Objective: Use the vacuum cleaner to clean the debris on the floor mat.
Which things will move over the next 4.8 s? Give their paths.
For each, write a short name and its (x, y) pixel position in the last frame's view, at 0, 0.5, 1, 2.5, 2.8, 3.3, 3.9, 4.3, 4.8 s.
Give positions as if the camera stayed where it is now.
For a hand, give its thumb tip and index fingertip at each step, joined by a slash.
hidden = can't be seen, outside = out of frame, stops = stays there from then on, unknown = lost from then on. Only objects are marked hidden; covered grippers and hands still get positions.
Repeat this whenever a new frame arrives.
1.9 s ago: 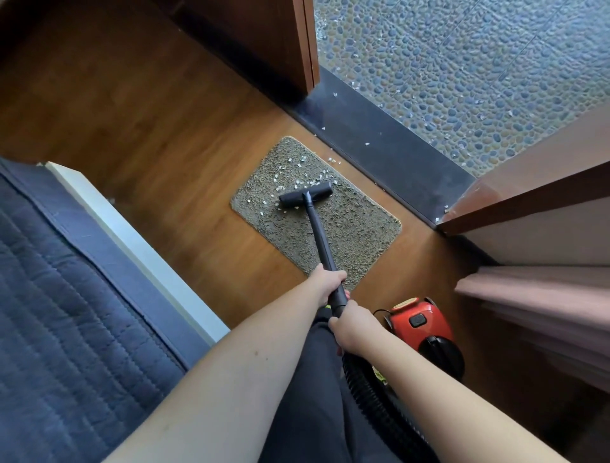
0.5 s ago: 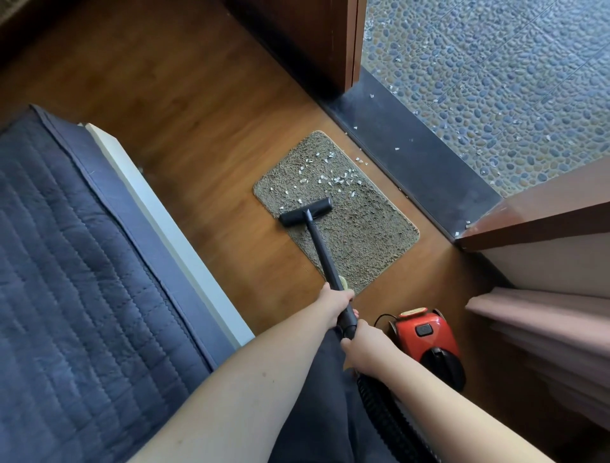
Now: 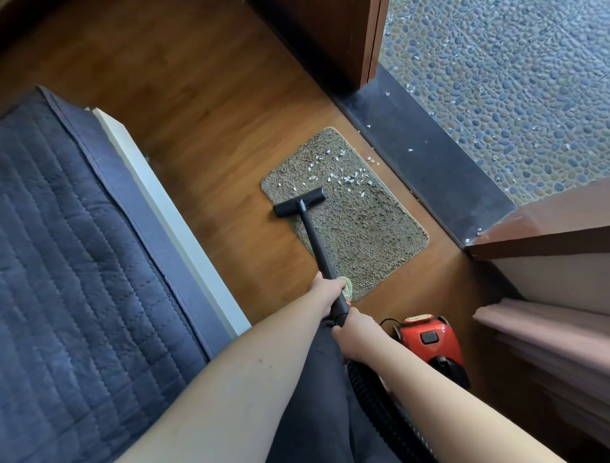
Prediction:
black vacuum cleaner wand with floor nozzle and hose: (322, 260) (320, 250) (312, 240) (306, 283) (300, 268) (282, 227) (304, 202) (303, 219) (294, 228)
left hand: (342, 284)/(321, 271) (341, 272)/(329, 264) (331, 262)/(315, 251) (331, 312)/(309, 295) (322, 298)/(302, 276) (302, 255)/(289, 238) (320, 227)/(306, 217) (319, 247)/(305, 237) (313, 253)/(300, 242)
right hand: (337, 326)/(349, 318) (334, 307)/(348, 295) (322, 297)/(333, 288) (311, 360)/(315, 359) (297, 346)/(314, 337) (270, 280)/(286, 283) (300, 252)/(315, 252) (300, 275)/(314, 273) (291, 283)/(307, 280)

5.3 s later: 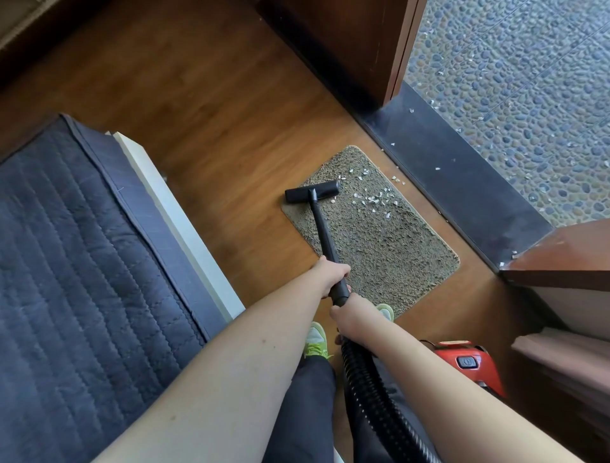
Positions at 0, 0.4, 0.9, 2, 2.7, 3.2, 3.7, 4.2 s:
black vacuum cleaner wand with floor nozzle and hose: (329, 250) (347, 270) (353, 258) (357, 272) (359, 239) (342, 261) (318, 255) (318, 287)
left hand: (349, 273)/(329, 260) (370, 302)/(344, 281) (373, 287)/(350, 270) (379, 303)/(351, 279) (373, 266)/(357, 252) (359, 289)/(334, 269) (334, 280)/(323, 269) (338, 314)/(316, 293)
right hand: (338, 309)/(343, 308) (351, 348)/(363, 338) (357, 326)/(369, 317) (357, 346)/(367, 341) (362, 301)/(375, 297) (347, 329)/(353, 322) (323, 315)/(338, 306) (321, 364)/(336, 356)

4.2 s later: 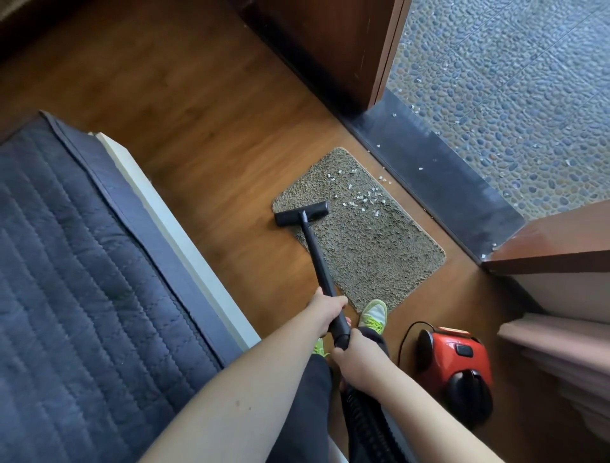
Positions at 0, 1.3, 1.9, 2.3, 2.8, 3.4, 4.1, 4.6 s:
black vacuum cleaner wand with floor nozzle and hose: (324, 277) (368, 245) (347, 240) (349, 248) (353, 277) (342, 281) (344, 276) (360, 238)
left hand: (343, 303)/(319, 285) (373, 278)/(355, 260) (347, 273)/(340, 260) (349, 278)/(340, 266) (354, 307)/(344, 293) (341, 314)/(333, 294) (348, 313)/(336, 294) (366, 271)/(352, 256)
right hand: (335, 348)/(347, 340) (367, 312)/(379, 313) (327, 304)/(337, 306) (332, 304)/(338, 309) (332, 342)/(335, 340) (314, 346)/(319, 345) (318, 341)/(320, 341) (335, 287)/(340, 292)

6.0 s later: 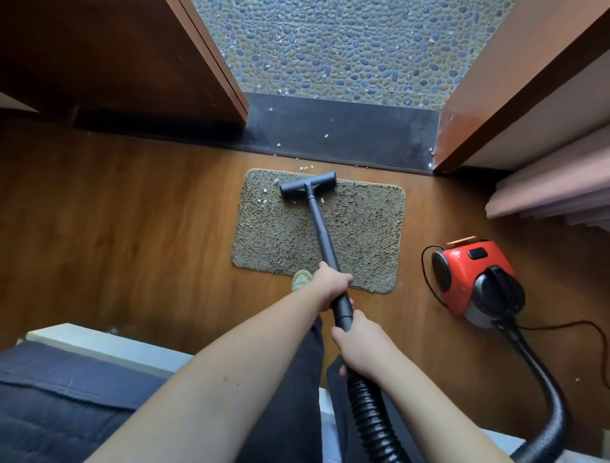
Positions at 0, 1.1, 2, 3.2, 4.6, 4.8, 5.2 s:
black vacuum cleaner wand with floor nozzle and hose: (328, 256) (334, 257) (346, 249) (308, 264) (322, 274) (327, 285) (333, 294)
left hand: (349, 279)/(332, 271) (354, 279)/(338, 271) (370, 273)/(347, 262) (329, 279)/(316, 275) (342, 290)/(331, 284) (346, 299)/(333, 293) (354, 313)/(335, 297)
right hand: (338, 327)/(344, 324) (344, 327)/(350, 324) (346, 313)/(354, 316) (324, 329)/(332, 326) (338, 345)/(346, 337) (342, 359)/(349, 345) (349, 376)/(357, 365)

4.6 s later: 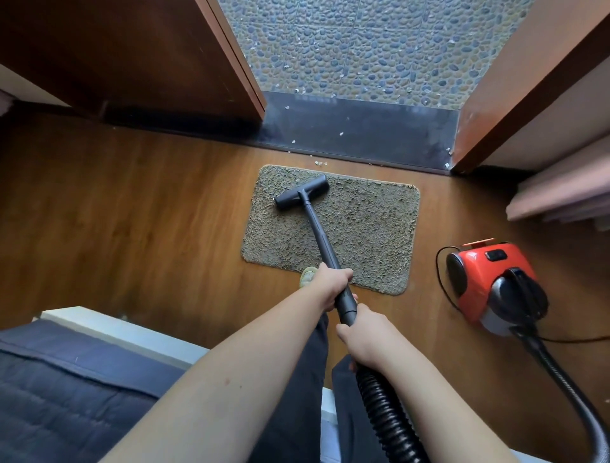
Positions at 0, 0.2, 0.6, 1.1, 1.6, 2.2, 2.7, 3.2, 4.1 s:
black vacuum cleaner wand with floor nozzle and hose: (329, 258) (333, 268) (339, 279) (328, 262) (320, 245) (295, 254) (290, 232) (303, 214) (295, 200)
left hand: (350, 277)/(338, 272) (353, 287)/(340, 281) (361, 301)/(342, 286) (348, 285)/(336, 278) (350, 265)/(331, 262) (329, 273)/(307, 268) (321, 240)/(304, 246) (318, 221)/(318, 227) (314, 211)/(309, 213)
right hand: (341, 326)/(351, 320) (345, 341)/(354, 329) (351, 359)/(360, 350) (338, 332)/(351, 317) (338, 312)/(345, 305) (315, 323)/(324, 320) (302, 280)/(312, 282) (310, 240)/(313, 241) (309, 227)/(316, 232)

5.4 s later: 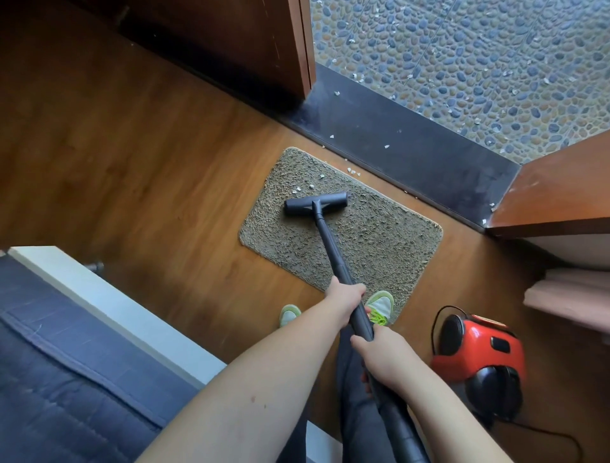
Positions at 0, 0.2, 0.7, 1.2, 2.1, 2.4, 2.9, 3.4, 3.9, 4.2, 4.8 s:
black vacuum cleaner wand with floor nozzle and hose: (342, 272) (324, 256) (325, 251) (366, 277) (320, 248) (324, 262) (319, 279) (316, 259) (333, 281) (353, 244) (378, 253)
left hand: (360, 291)/(347, 282) (341, 270)/(331, 264) (344, 264)/(336, 261) (384, 292)/(369, 284) (337, 260)/(328, 256) (343, 277)/(334, 273) (337, 293)/(329, 286) (336, 272)/(328, 266) (353, 297)/(344, 289) (370, 257)/(359, 251) (390, 267)/(377, 266)
right hand: (354, 337)/(360, 345) (333, 311)/(338, 315) (339, 303)/(344, 308) (377, 338)/(383, 346) (328, 297)/(334, 302) (337, 317)/(346, 318) (329, 339)/(339, 343) (325, 310)/(332, 314) (339, 347)/(347, 353) (360, 297)/(368, 306) (391, 309)/(395, 314)

